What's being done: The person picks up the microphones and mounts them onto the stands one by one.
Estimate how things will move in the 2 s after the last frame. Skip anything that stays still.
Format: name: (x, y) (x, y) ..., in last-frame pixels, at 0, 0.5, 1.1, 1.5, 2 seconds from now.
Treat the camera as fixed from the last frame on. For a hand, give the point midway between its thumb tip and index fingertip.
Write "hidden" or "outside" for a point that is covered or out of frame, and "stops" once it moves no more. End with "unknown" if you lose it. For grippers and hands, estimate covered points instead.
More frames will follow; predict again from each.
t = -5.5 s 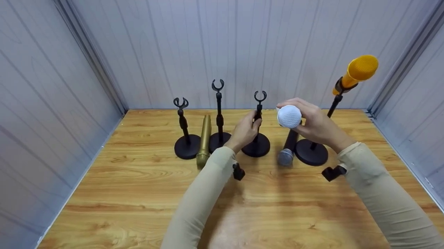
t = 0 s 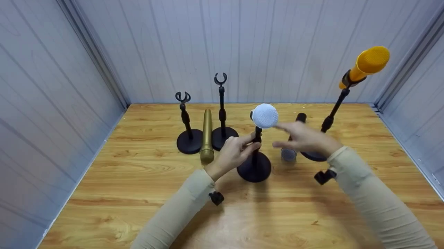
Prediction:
right hand: (266, 134) (254, 160) (253, 166) stops

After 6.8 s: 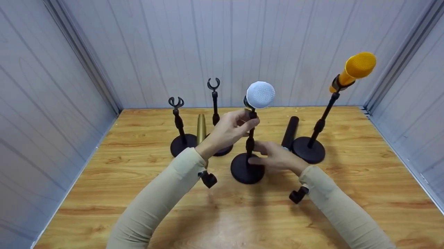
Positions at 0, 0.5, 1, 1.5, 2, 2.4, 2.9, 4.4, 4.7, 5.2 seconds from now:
left hand: (256, 121) (255, 120) (255, 120) (255, 120) (256, 121) (256, 121) (253, 122) (254, 122) (250, 123) (241, 156)
right hand: (244, 151) (244, 143) (248, 143) (244, 141) (243, 143) (246, 143) (243, 143) (244, 146) (248, 151) (252, 163)

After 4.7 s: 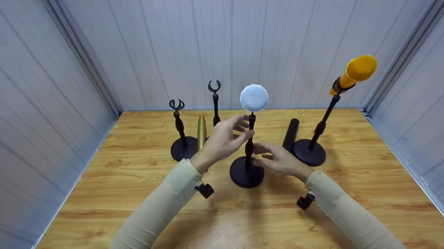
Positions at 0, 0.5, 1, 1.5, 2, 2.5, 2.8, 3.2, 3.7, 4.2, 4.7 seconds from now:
white microphone: (254, 98) (254, 98) (251, 98) (254, 89) (256, 78) (258, 74) (259, 71) stops
black microphone stand: (249, 147) (249, 147) (249, 148) (251, 139) (251, 129) (254, 125) (254, 123) stops
left hand: (251, 125) (242, 158) (240, 173) (243, 163) (244, 154) (246, 149) (247, 147) (248, 145) (247, 144) (245, 144) (227, 135)
right hand: (248, 153) (253, 165) (250, 173) (252, 164) (253, 154) (254, 149) (255, 146) (255, 144) (256, 144) (265, 136) (284, 135)

